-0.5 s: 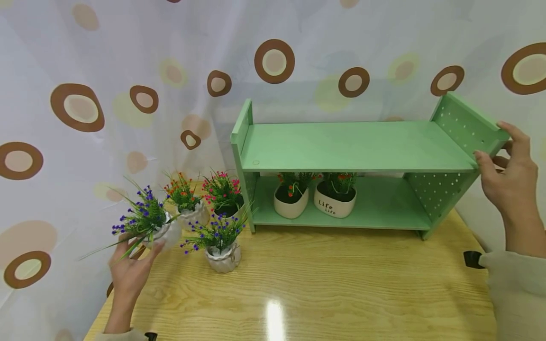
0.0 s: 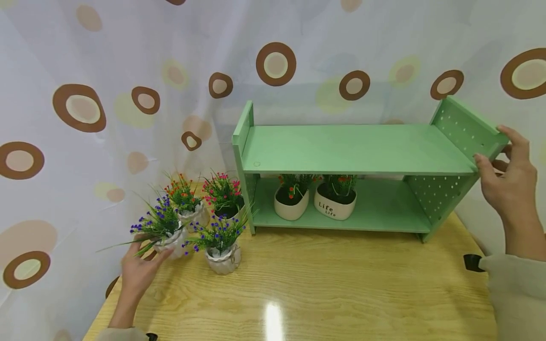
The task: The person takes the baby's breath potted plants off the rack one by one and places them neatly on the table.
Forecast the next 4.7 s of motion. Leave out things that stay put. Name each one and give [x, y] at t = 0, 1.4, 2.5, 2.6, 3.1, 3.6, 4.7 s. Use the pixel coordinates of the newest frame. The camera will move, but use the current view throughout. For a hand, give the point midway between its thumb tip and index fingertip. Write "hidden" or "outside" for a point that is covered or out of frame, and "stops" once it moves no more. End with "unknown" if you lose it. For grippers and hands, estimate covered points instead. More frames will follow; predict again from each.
purple flowers in marbled white pot: [168, 232] [180, 244] stops
left hand: [174, 237] [185, 243] [176, 245] [176, 245] [160, 234] [217, 219] [296, 196]

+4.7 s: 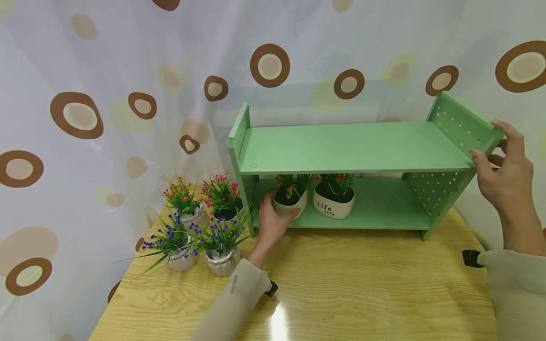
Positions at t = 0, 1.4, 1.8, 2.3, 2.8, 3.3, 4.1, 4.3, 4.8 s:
orange flowers in plain white oval pot: [290, 198] [293, 204] [294, 215] [296, 230] [297, 242] [297, 252] [293, 258] stops
left hand: [294, 197] [296, 204] [294, 214] [295, 229] [292, 237] [290, 246] [289, 252] [289, 251] [284, 249]

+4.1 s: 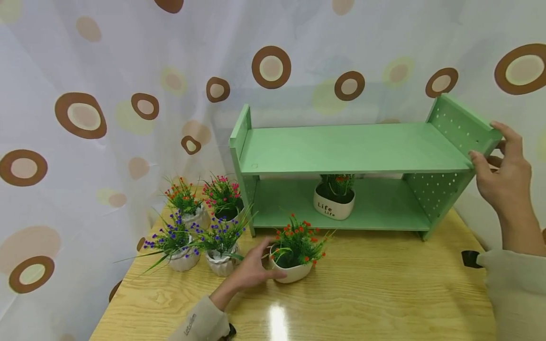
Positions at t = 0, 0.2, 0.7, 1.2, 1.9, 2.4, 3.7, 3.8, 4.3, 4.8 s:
left hand: [290, 252] [289, 251] [285, 249] [285, 247] [289, 244] [278, 223] [246, 145] stops
right hand: [484, 138] [484, 138] [484, 138] [484, 137] [484, 138] [483, 138] [484, 138] [484, 138] [486, 142] [394, 189]

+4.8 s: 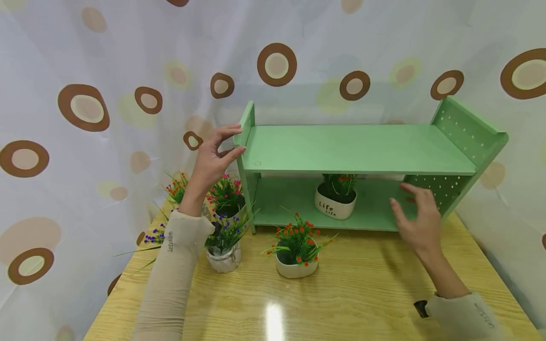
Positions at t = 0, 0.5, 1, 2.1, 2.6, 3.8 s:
orange flowers in white "Life" pot: [336, 197] [336, 197] [336, 198] [352, 211] [361, 225] [370, 246]
right hand: [397, 190] [353, 196] [350, 196] [365, 210] [378, 223] [386, 246]

